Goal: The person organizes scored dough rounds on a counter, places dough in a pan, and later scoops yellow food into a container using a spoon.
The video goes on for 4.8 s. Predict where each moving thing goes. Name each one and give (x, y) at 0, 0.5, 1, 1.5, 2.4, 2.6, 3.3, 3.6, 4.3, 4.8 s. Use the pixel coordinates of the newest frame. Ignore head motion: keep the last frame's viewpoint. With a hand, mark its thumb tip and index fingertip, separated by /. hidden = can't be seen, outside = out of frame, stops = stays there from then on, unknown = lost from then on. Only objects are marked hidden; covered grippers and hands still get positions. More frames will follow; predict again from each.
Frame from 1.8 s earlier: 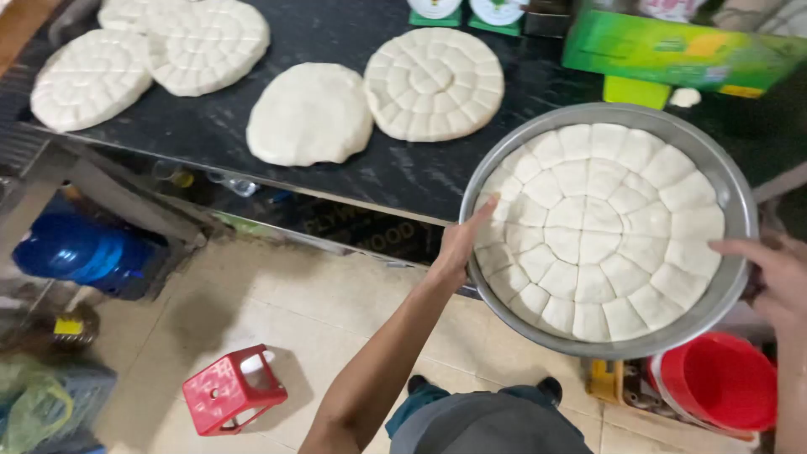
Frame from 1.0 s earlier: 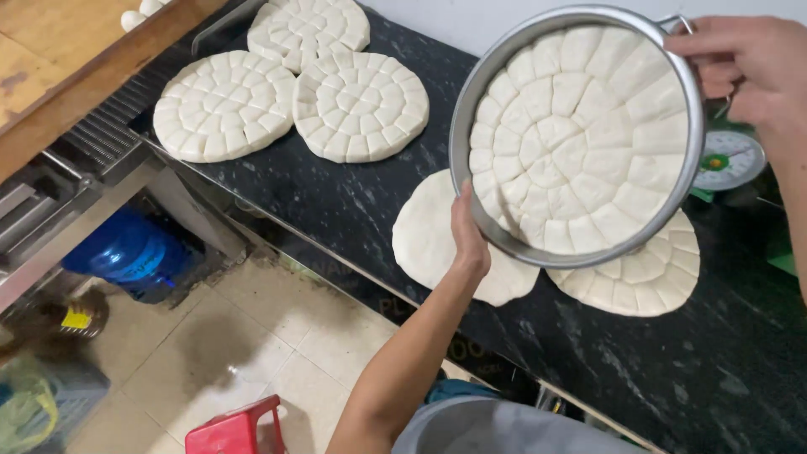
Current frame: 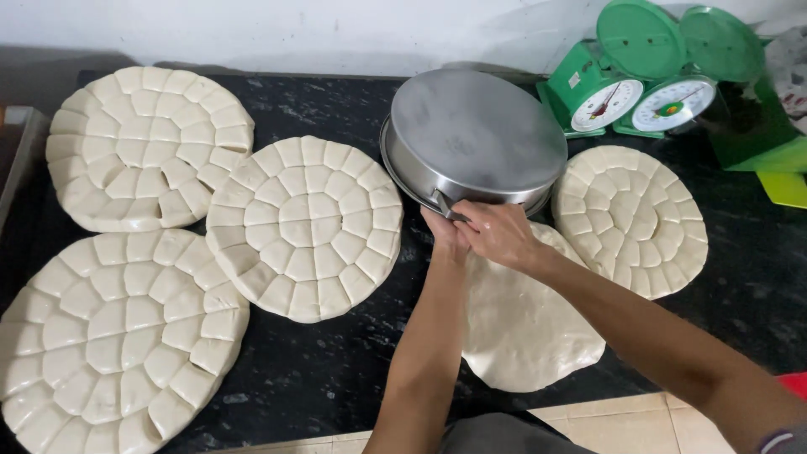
round metal pan: (475, 139) (508, 88) (665, 141) (786, 322) stops
scored dough round: (504, 157) (464, 146) stops
smooth unscored dough round: (527, 315) (527, 315) (527, 315) (527, 315) (527, 315) (535, 301) (545, 322) (536, 298) (527, 301) (526, 307)
left hand: (427, 187)/(452, 175) (426, 206)/(437, 199) (523, 176)/(525, 161) (710, 287)/(701, 257) (471, 212)/(457, 208) (480, 227)/(463, 226) (518, 293)/(506, 262) (534, 234)/(495, 214) (554, 250)/(533, 223) (507, 268)/(485, 244)
right hand: (458, 222)/(458, 210) (495, 142)/(506, 117) outside outside (658, 305)/(654, 297) (594, 286)/(596, 271) (551, 269)/(544, 261) (625, 253)/(613, 249) (586, 266)/(570, 275) (574, 321)/(570, 286)

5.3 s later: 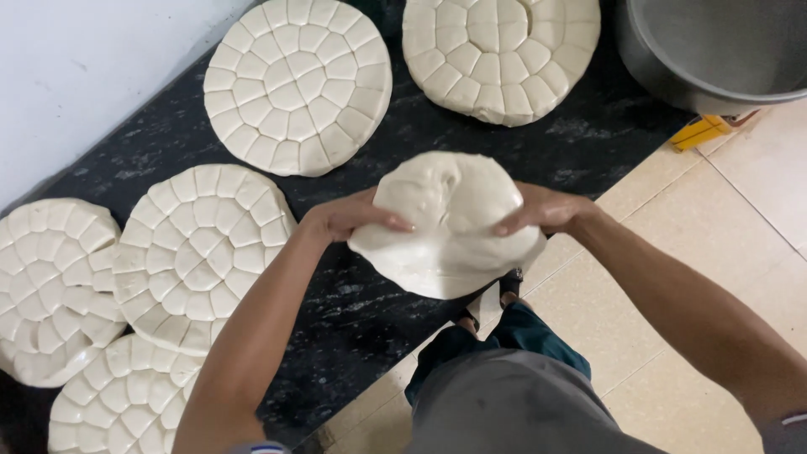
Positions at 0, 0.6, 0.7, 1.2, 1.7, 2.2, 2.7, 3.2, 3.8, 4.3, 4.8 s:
smooth unscored dough round: (446, 224) (481, 222) (520, 203) outside outside (722, 17) outside (737, 15) (746, 3) outside outside
left hand: (404, 228)/(413, 188) (441, 243)/(452, 202) (479, 231)/(487, 183) outside (650, 58)/(671, 44) outside outside (734, 23)/outside outside outside outside
right hand: (497, 239)/(478, 182) (520, 243)/(487, 172) (563, 232)/(519, 148) outside (770, 80)/(737, 68) outside outside outside outside outside outside

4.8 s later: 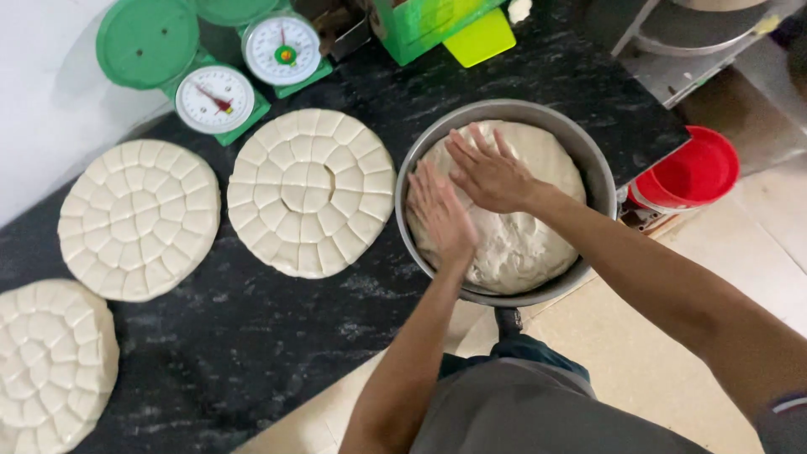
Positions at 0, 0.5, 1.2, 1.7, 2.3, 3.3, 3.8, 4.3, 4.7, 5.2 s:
smooth unscored dough round: (499, 208) (503, 202) (497, 201) (496, 207) (497, 205) (510, 202) (513, 219) (505, 217) (506, 218) (508, 207)
left hand: (451, 185)/(437, 157) (404, 206)/(393, 189) (399, 210)/(381, 190) (416, 204)/(393, 185) (527, 179)/(501, 138) (519, 155)/(485, 134) (549, 152)/(544, 147) (533, 168)/(531, 145) (533, 175)/(534, 151) (524, 140)/(532, 129)
right hand: (454, 177)/(451, 141) (440, 193)/(426, 155) (464, 274)/(442, 245) (477, 222)/(461, 183) (508, 182)/(503, 141) (527, 111)/(508, 90) (590, 140)/(590, 131) (551, 192)/(579, 205) (540, 193)/(591, 166) (572, 184)/(599, 184)

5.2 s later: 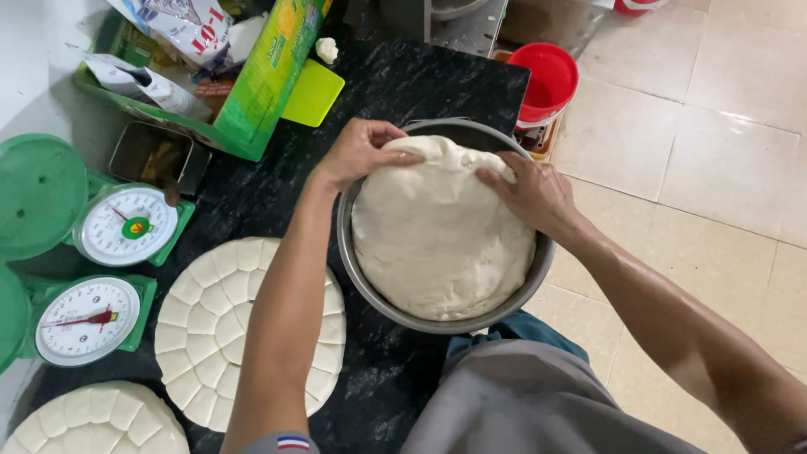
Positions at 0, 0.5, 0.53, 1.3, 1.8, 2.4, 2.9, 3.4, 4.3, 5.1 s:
smooth unscored dough round: (443, 228) (444, 231) (445, 231) (444, 224) (445, 230) (446, 229) (446, 230) (450, 225) (458, 223) (459, 232)
left hand: (416, 167)/(415, 152) (425, 157)/(413, 143) (424, 158)/(412, 144) (420, 180)/(420, 146) (444, 188)/(434, 148) (450, 188)/(435, 146) (410, 196)/(388, 172) (401, 217)/(370, 204) (396, 283)/(374, 277) (396, 313)/(368, 305)
right hand: (479, 175)/(499, 158) (440, 203)/(449, 157) (441, 200)/(450, 156) (431, 176)/(426, 147) (443, 196)/(446, 152) (434, 216)/(446, 169) (418, 219)/(403, 175) (406, 208)/(377, 175) (395, 250)/(358, 226) (464, 299)/(417, 283)

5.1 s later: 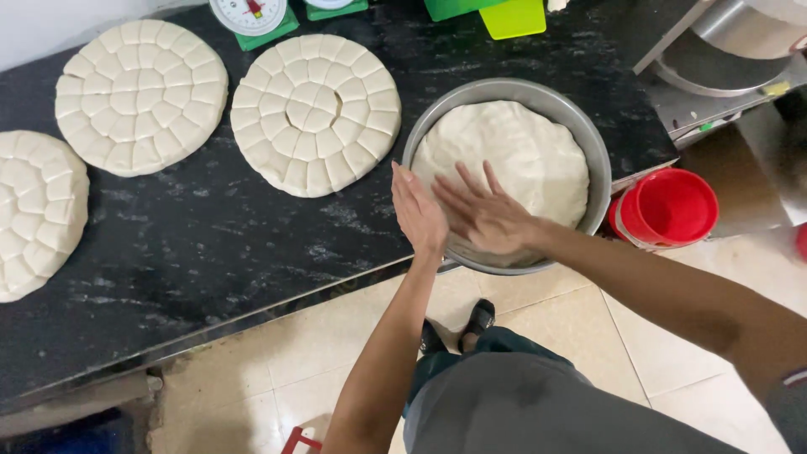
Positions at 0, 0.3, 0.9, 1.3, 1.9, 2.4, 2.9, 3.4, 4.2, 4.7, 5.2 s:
round metal pan: (506, 175) (506, 175) (506, 175) (527, 149) (544, 143) (544, 143) (544, 143) (538, 146) (520, 149) stops
smooth unscored dough round: (501, 182) (501, 181) (508, 160) (517, 157) (534, 152) (523, 159) (528, 157) (530, 153) (519, 152) (514, 158) (513, 160)
left hand: (408, 173)/(395, 161) (414, 171)/(395, 160) (476, 68)/(458, 48) (460, 177)/(417, 171) (516, 122)/(502, 83) (495, 128)/(480, 99) (508, 125)/(475, 96) (468, 163)/(431, 158) (494, 135)/(461, 111) (486, 158)/(454, 141) (464, 166)/(441, 148)
right hand: (453, 228)/(437, 183) (452, 228)/(434, 193) (502, 138)/(492, 110) (553, 78)/(550, 81) (579, 129)/(592, 89) (512, 124)/(514, 87) (493, 126)/(490, 87) (568, 74)/(559, 57) (489, 123)/(483, 83) (462, 141)/(446, 111) (449, 158)/(427, 133)

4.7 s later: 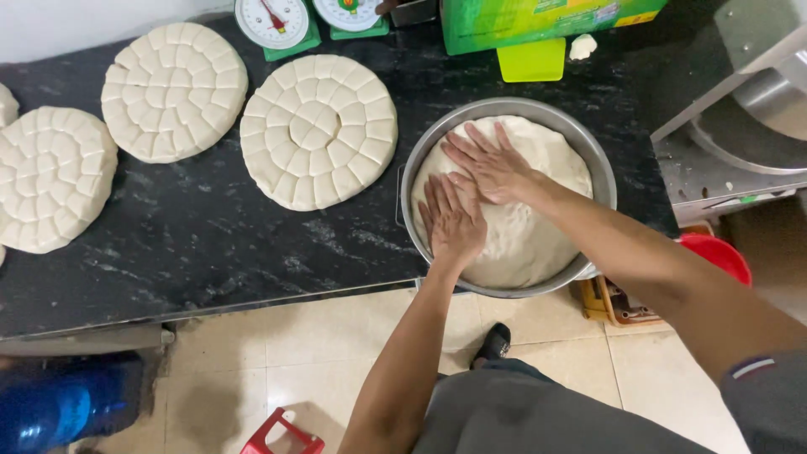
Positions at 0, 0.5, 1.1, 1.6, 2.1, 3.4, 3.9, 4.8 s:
round metal pan: (508, 197) (508, 197) (508, 197) (508, 197) (508, 197) (506, 194) (581, 214) outside
smooth unscored dough round: (502, 202) (499, 204) (503, 197) (499, 197) (500, 199) (504, 199) (579, 220) outside
left hand: (472, 198)/(446, 174) (448, 202)/(431, 179) (398, 184)/(396, 162) (404, 182)/(396, 163) (516, 182)/(505, 143) (434, 134)/(416, 116) (490, 235)/(478, 223) (738, 268)/(730, 271)
right hand: (452, 177)/(444, 144) (435, 192)/(419, 163) (425, 214)/(416, 174) (436, 236)/(417, 192) (492, 200)/(502, 150) (632, 217)/(648, 192) (612, 302)/(587, 285) outside

